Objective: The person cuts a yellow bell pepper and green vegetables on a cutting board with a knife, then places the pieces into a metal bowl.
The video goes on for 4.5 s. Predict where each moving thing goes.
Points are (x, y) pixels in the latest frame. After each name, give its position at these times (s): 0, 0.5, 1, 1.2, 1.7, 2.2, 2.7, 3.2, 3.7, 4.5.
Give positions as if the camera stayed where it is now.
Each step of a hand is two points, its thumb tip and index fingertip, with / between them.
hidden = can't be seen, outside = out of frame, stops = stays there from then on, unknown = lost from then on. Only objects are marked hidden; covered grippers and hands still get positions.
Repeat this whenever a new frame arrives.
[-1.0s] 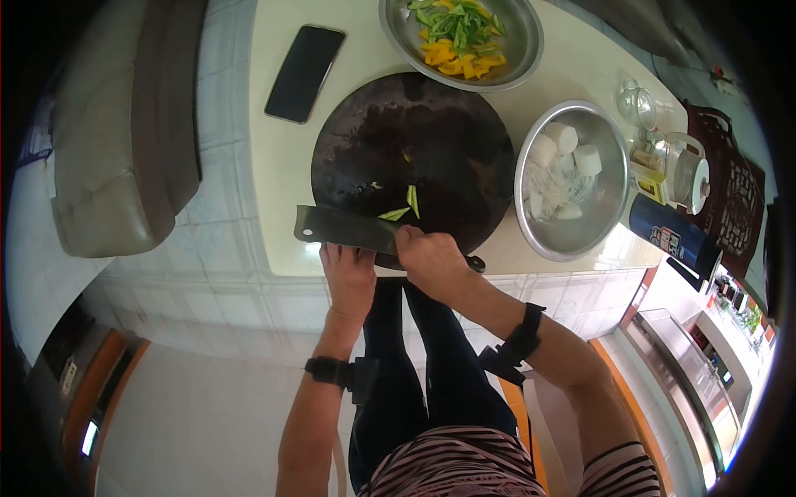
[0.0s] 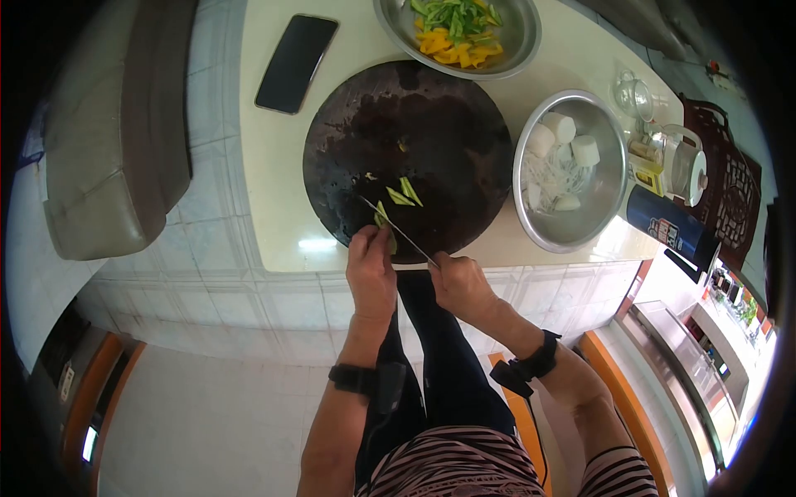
steel cleaver: (400, 232) (398, 238) (379, 252) (362, 235) (456, 214) (395, 236) (376, 249) (368, 242) (448, 228) (514, 96)
bunch of green pepper pieces: (384, 226) (374, 219) (366, 227) (369, 223) (367, 216) (352, 213) (358, 213) (365, 213) (392, 204) (462, 17)
left hand: (385, 247)/(386, 231) (355, 257)/(361, 235) (350, 255)/(357, 240) (349, 253)/(356, 241) (355, 245)/(336, 216) (345, 240)/(345, 225) (337, 241)/(344, 226) (340, 247)/(345, 227) (397, 220)/(374, 186) (476, 42)/(463, 19)
right hand: (436, 272)/(439, 269) (439, 270)/(441, 264) (437, 276)/(436, 272) (410, 267)/(406, 261) (458, 252)/(461, 263) (432, 281)/(433, 276) (414, 286)/(415, 275) (411, 280)/(411, 270) (461, 266)/(465, 274) (513, 146)/(512, 157)

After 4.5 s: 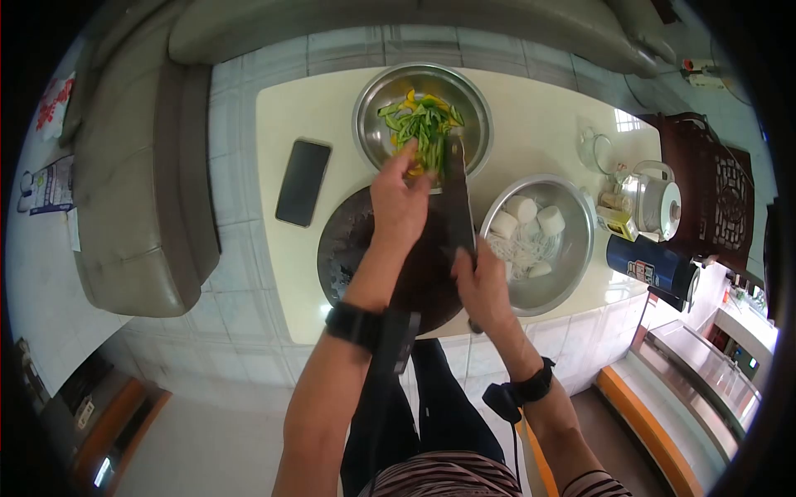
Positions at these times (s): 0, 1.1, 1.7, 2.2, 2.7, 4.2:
steel cleaver: (460, 211) (403, 284) (371, 308) (382, 334) (436, 350) (460, 371)
small pepper scraps: hidden (374, 274) (350, 294) (360, 300) (431, 323) hidden
left hand: (426, 173)/(416, 150) (395, 302)/(336, 278) (357, 310)/(318, 290) (326, 319)/(327, 291) (417, 329)/(440, 312) (352, 358)/(360, 346)
right hand: (460, 254)/(462, 260) (425, 308)/(430, 309) (385, 342)/(387, 343) (401, 366)/(409, 376) (451, 377)/(454, 391) (475, 401)/(472, 409)

